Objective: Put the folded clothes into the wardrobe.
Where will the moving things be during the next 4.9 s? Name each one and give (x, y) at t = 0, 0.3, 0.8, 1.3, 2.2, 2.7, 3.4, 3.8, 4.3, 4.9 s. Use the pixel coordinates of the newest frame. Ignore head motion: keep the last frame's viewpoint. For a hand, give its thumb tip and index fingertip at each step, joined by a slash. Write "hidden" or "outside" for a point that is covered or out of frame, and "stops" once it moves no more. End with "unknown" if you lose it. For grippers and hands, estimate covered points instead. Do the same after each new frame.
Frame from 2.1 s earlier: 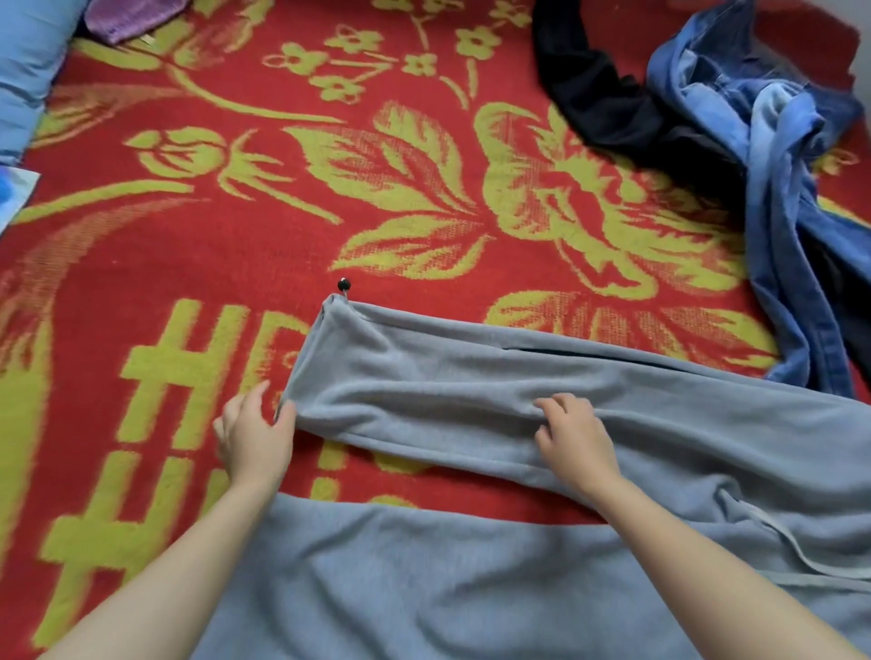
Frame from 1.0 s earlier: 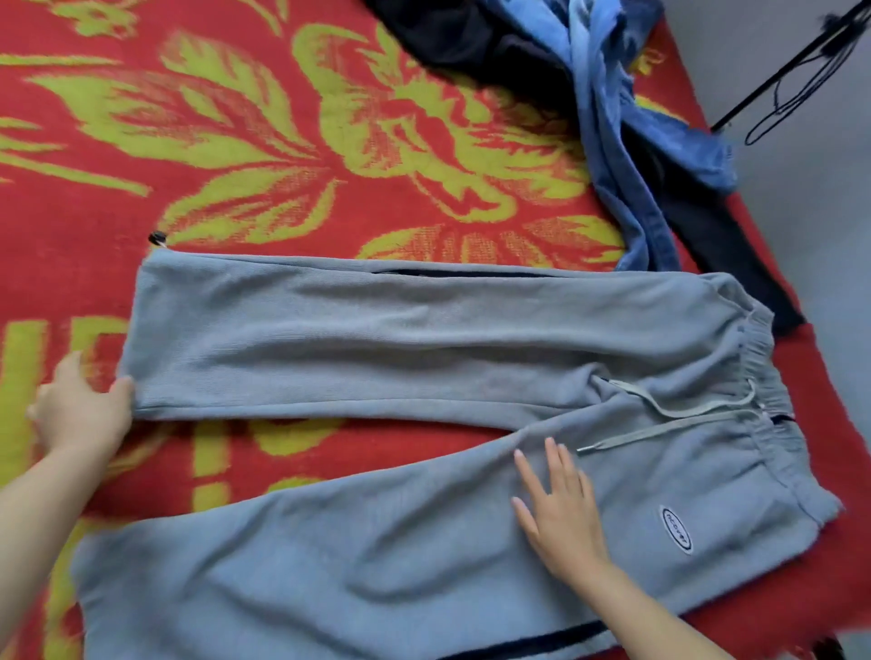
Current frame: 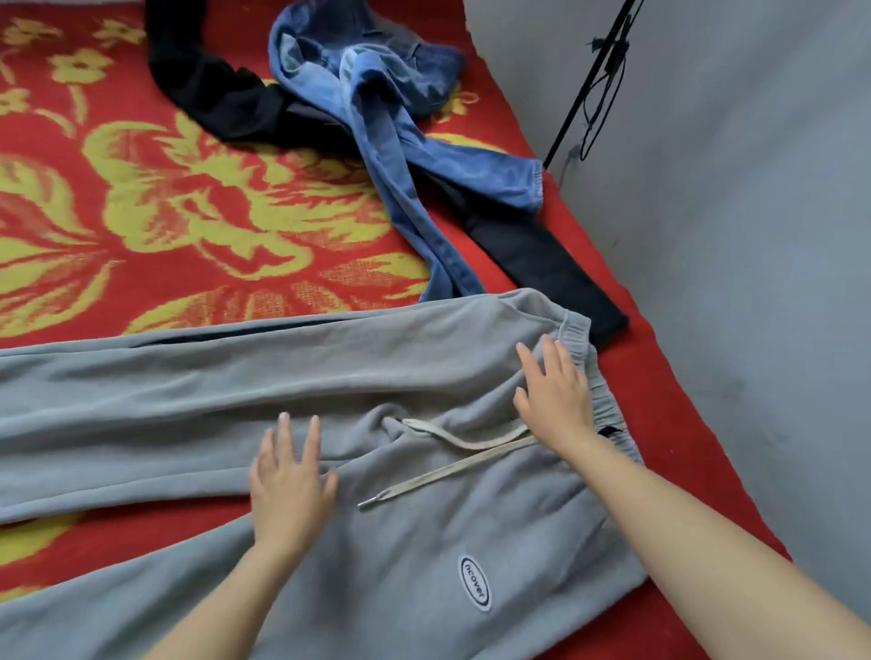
gray sweatpants: (327, 442) (327, 442) (360, 455) (342, 492) (361, 570) (325, 569) (359, 556) (397, 542) (366, 556) (310, 572)
left hand: (334, 503)/(314, 443) (407, 470)/(390, 420) (400, 409)/(373, 366) (357, 487)/(374, 473) (68, 627)/(62, 614) outside outside outside outside outside
right hand: (520, 388)/(526, 340) (542, 330)/(548, 280) (572, 328)/(572, 326) (637, 527)/(637, 538) (288, 553)/(305, 558) outside/(57, 477) outside outside outside/(347, 654) outside

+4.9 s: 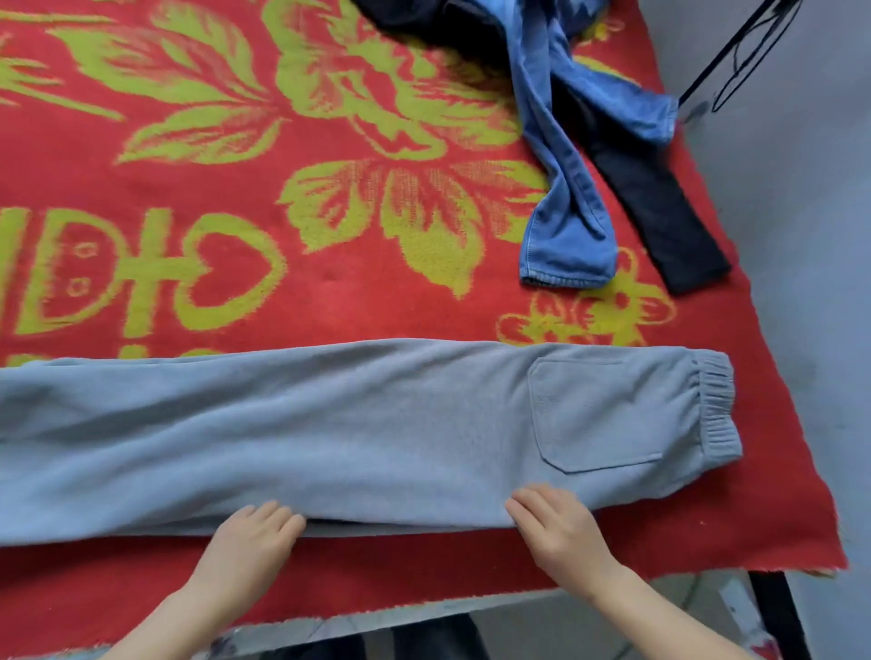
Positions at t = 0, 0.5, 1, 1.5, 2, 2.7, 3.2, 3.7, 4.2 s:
gray sweatpants: (374, 435) (405, 437) (423, 440) (440, 431) (359, 443) (293, 441) (269, 440) (93, 459) (117, 465)
left hand: (273, 532)/(285, 534) (321, 518)/(316, 508) (391, 549)/(396, 522) (505, 517)/(491, 457) (417, 470)/(384, 427) (406, 530)/(392, 484) (378, 507)/(375, 449) outside outside
right hand: (525, 501)/(515, 505) (591, 469)/(586, 470) (685, 433)/(747, 461) (691, 435)/(694, 443) (588, 402)/(620, 374) (513, 448)/(553, 423) (423, 411)/(441, 390) outside (223, 513)/(253, 442)

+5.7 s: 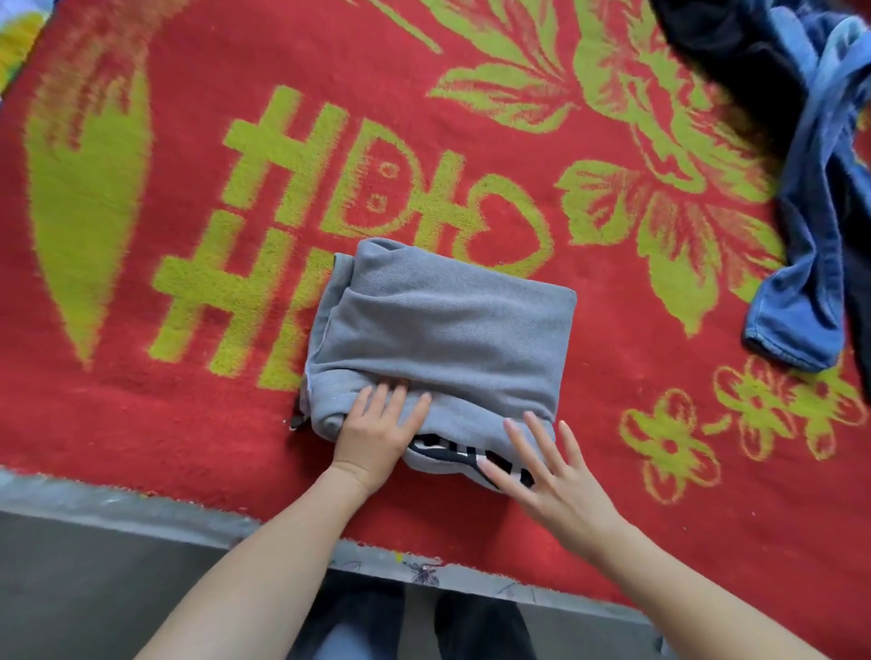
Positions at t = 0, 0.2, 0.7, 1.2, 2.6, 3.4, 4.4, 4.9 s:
gray sweatpants: (442, 354) (444, 351) (456, 345) (440, 429) hidden hidden outside outside
left hand: (396, 399)/(420, 387) (402, 411)/(425, 391) (380, 386)/(410, 364) (327, 408)/(380, 378) unknown
right hand: (536, 468)/(477, 438) (471, 443)/(442, 421) (491, 413)/(451, 404) (524, 421)/(469, 411) unknown

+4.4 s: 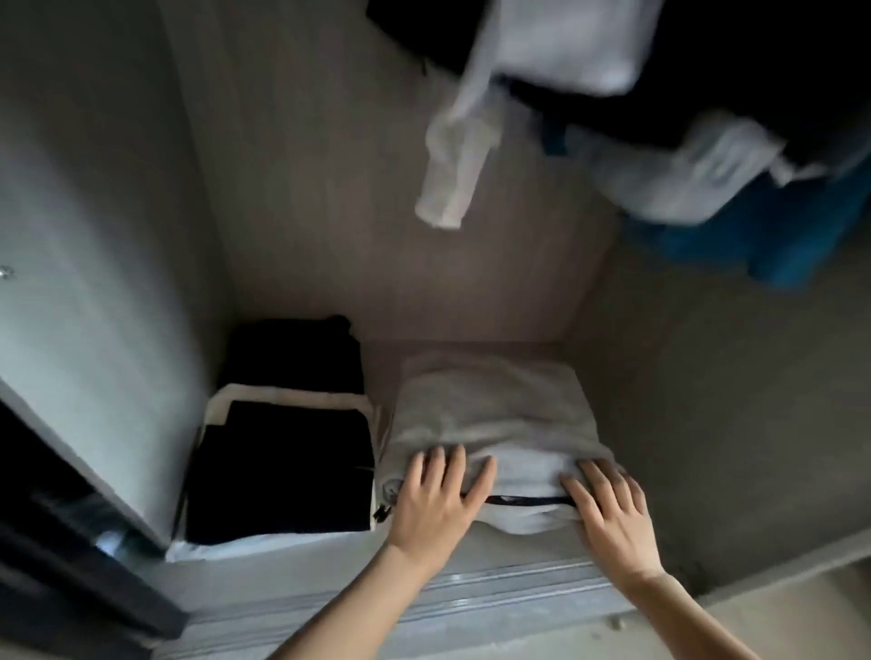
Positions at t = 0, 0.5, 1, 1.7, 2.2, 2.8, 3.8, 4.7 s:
gray sweatpants: (490, 435) (467, 492) (454, 469) (454, 469) hidden hidden hidden hidden
left hand: (446, 494)/(467, 475) (399, 585)/(436, 534) (390, 614)/(407, 535) unknown
right hand: (583, 516)/(566, 473) (548, 561)/(536, 498) (541, 563)/(505, 500) unknown

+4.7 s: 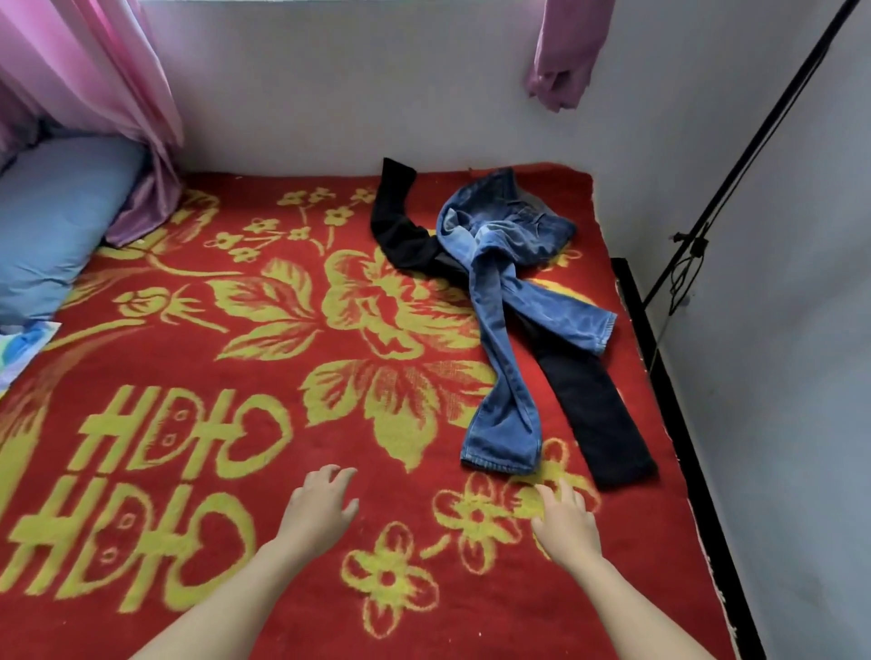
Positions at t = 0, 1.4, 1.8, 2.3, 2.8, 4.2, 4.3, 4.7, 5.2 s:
blue jeans: (501, 272) (494, 271) (479, 306) (380, 407) (266, 516) (357, 455) (354, 458) (370, 456) (457, 442)
left hand: (358, 491)/(355, 459) (404, 460)/(393, 446) (383, 468)/(368, 467) outside outside (271, 473)/(274, 461) (278, 469)/(281, 458) (277, 443)/(284, 434) (190, 399)/(212, 370)
right hand: (536, 512)/(537, 479) (465, 447)/(471, 453) (398, 522)/(403, 520) outside outside (417, 460)/(465, 468) (418, 462)/(448, 470) (424, 460)/(429, 447) (357, 396)/(350, 334)

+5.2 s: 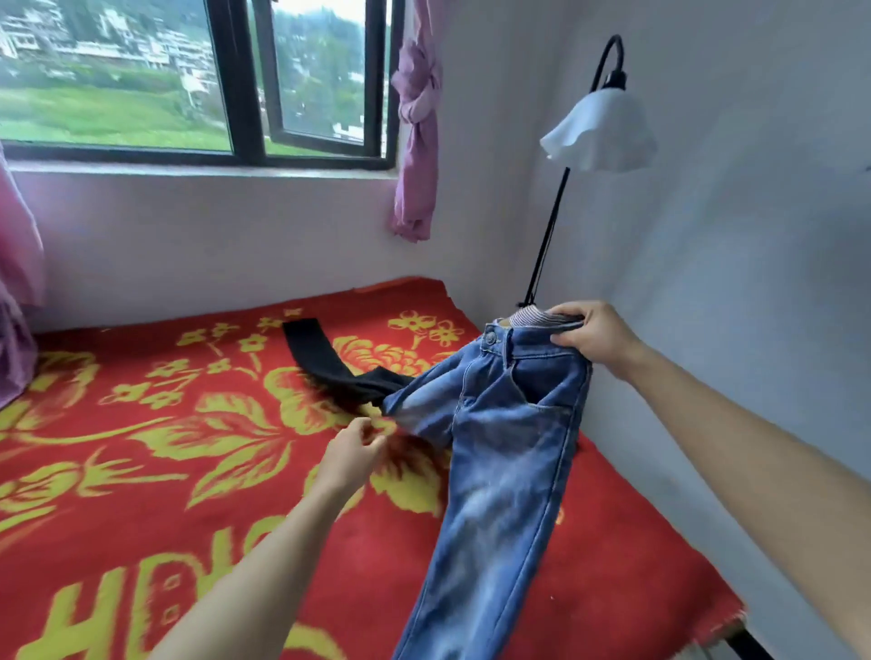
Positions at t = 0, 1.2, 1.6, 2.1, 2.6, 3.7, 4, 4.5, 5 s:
blue jeans: (497, 442) (666, 409) (575, 373) (316, 304) (343, 392) outside outside outside outside
left hand: (382, 433)/(372, 418) (528, 323)/(528, 326) (430, 210)/(422, 218) unknown
right hand: (558, 344)/(540, 324) outside (790, 172)/(822, 160) outside (522, 102)/(528, 107) outside outside outside outside

